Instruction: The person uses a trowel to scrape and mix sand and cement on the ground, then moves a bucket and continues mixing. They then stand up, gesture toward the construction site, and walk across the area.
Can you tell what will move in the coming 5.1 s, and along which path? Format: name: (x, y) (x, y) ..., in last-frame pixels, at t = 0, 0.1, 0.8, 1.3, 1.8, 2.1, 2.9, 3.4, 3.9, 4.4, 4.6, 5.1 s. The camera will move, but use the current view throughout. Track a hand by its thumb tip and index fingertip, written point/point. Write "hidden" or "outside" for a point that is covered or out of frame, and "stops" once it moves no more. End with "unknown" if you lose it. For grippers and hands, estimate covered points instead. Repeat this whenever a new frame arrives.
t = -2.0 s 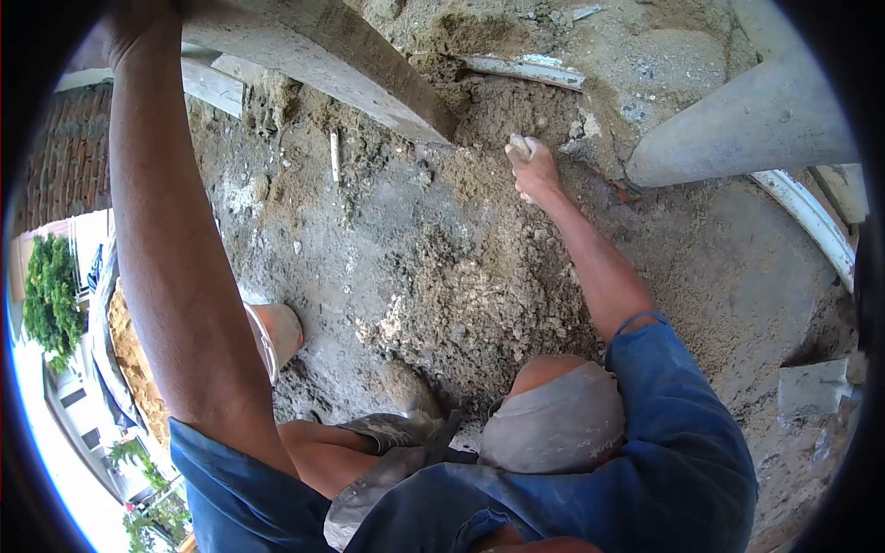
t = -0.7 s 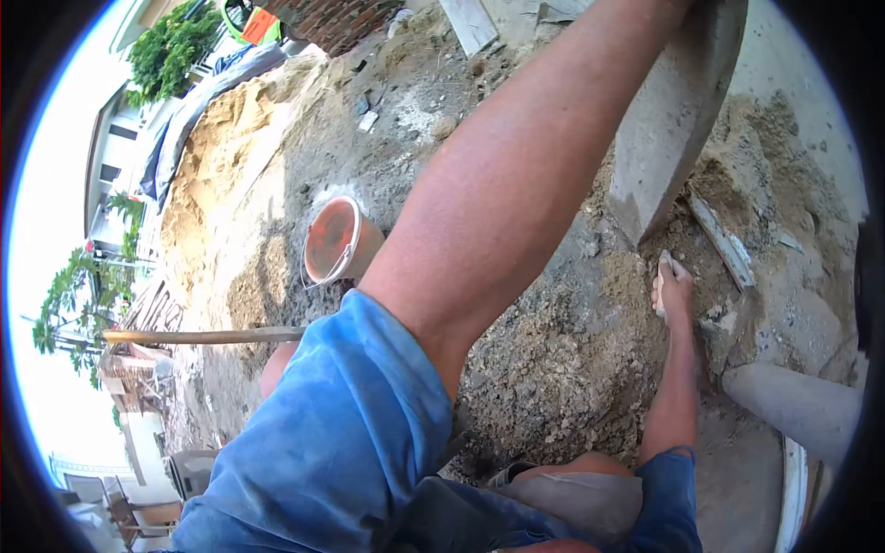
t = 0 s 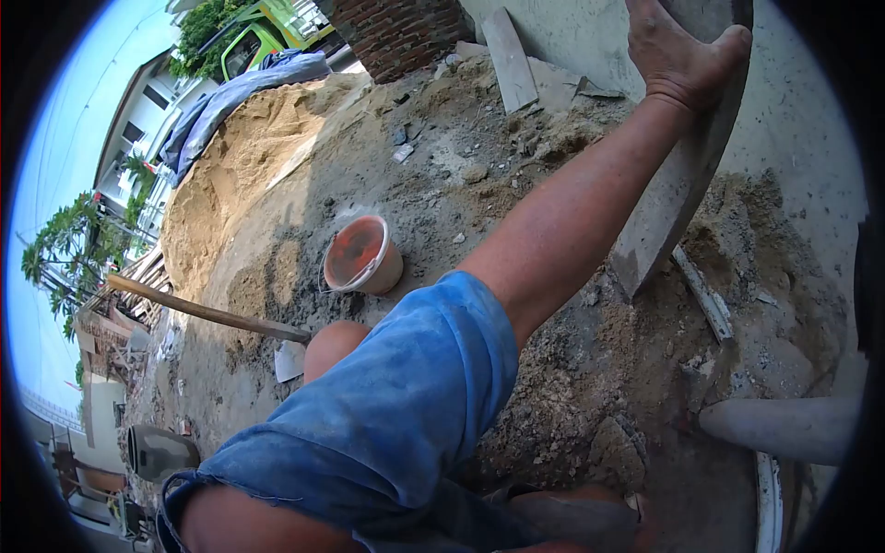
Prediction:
pointed steel trowel with wooden handle: (622, 463) (670, 460) (666, 330) (663, 321) (637, 419) (672, 414) (641, 416) (631, 416) stops
left hand: (741, 34)/outside (742, 35)/outside (742, 56)/outside (730, 61)/outside (732, 69)/outside (740, 67)/outside (735, 64)/outside stops
right hand: (627, 499)/(639, 485) (641, 503)/(654, 489) (664, 334)/(658, 339) (656, 323)/(650, 327) (622, 472)/(640, 458) (632, 464)/(652, 453) (610, 460)/(623, 449) (603, 458)/(617, 450) (603, 454)/(614, 445) stops

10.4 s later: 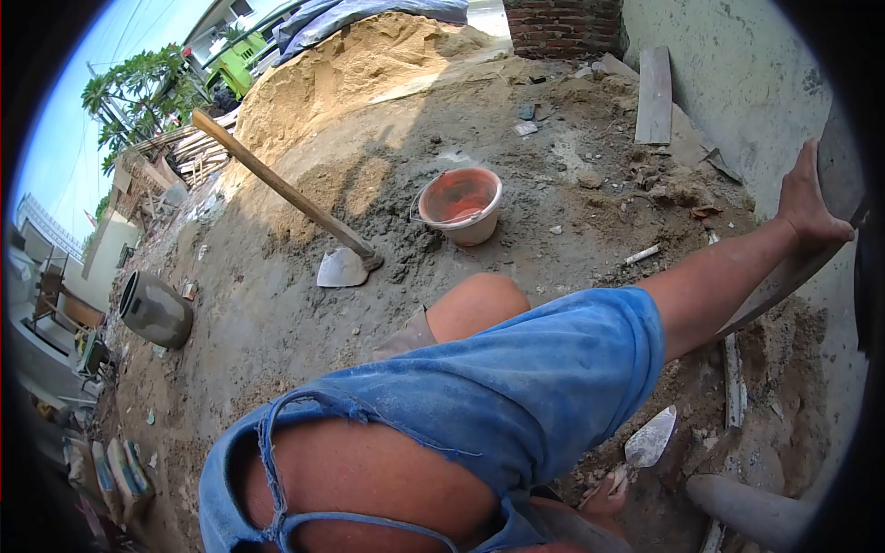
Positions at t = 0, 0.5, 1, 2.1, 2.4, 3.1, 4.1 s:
pointed steel trowel with wooden handle: (647, 445) (647, 443) (647, 443) (658, 452) (660, 452) (659, 454) (653, 465)
right hand: (612, 470)/(617, 466) (611, 469)/(614, 465) (613, 468)/(613, 465) (627, 471)/(619, 476) (626, 472)/(619, 476) (626, 472)/(619, 477) (634, 482)/(629, 480)

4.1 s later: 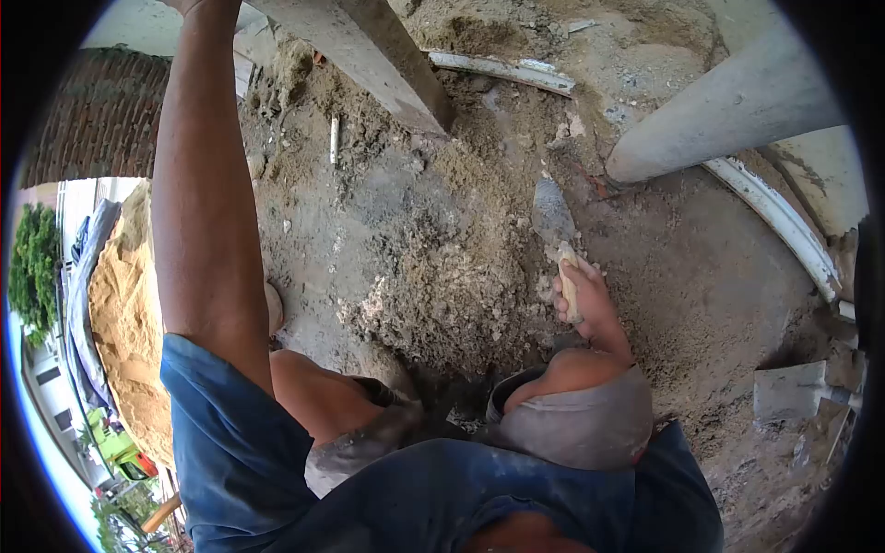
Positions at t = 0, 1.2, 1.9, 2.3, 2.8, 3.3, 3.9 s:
pointed steel trowel with wooden handle: (556, 225) (509, 112) (539, 193) (672, 256) (763, 172) (779, 201) (637, 188)
right hand: (564, 260)/(560, 263) (505, 121)/(512, 124) (562, 274)/(572, 238) (657, 312)/(664, 305) (763, 190)/(758, 198) (734, 233)/(735, 231) (601, 238)/(606, 231)

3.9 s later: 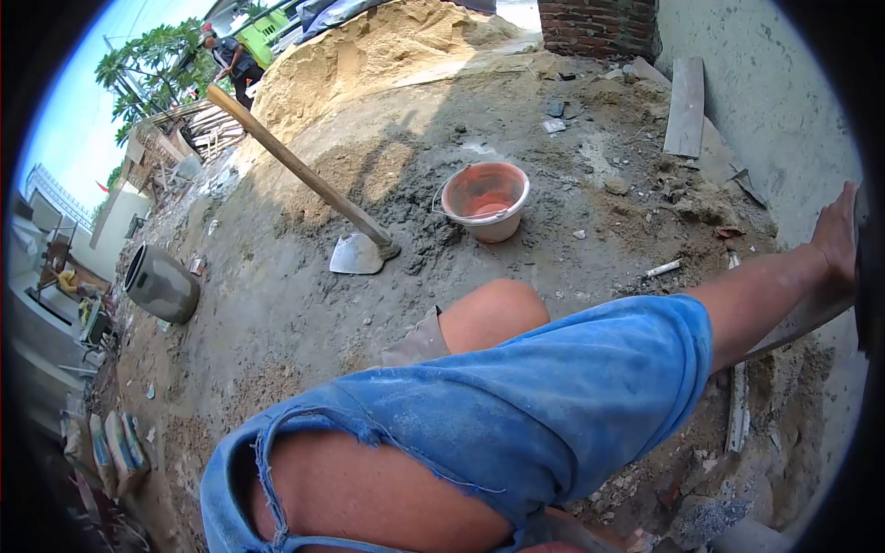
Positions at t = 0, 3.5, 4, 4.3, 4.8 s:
pointed steel trowel with wooden handle: (698, 523) hidden hidden (662, 454) hidden

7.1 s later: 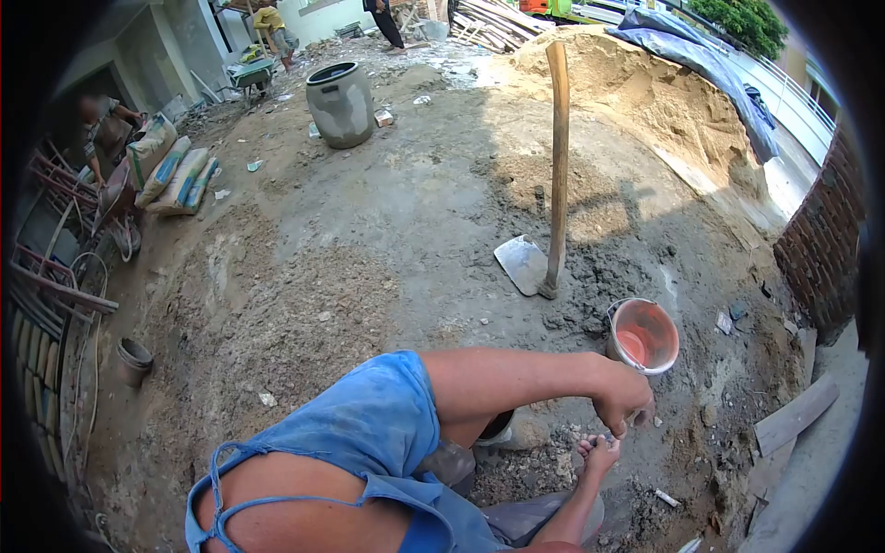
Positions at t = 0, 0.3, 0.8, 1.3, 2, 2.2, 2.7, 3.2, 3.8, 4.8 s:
left hand: (614, 431)/(633, 418) (614, 431)/(634, 419) (612, 420)/(637, 418) (625, 405)/(642, 405) (406, 318)/(415, 313) (395, 367)/(403, 365) (414, 392)/(429, 386) (441, 430)/(432, 383) (441, 432)/(422, 373) (413, 369)/(419, 362)

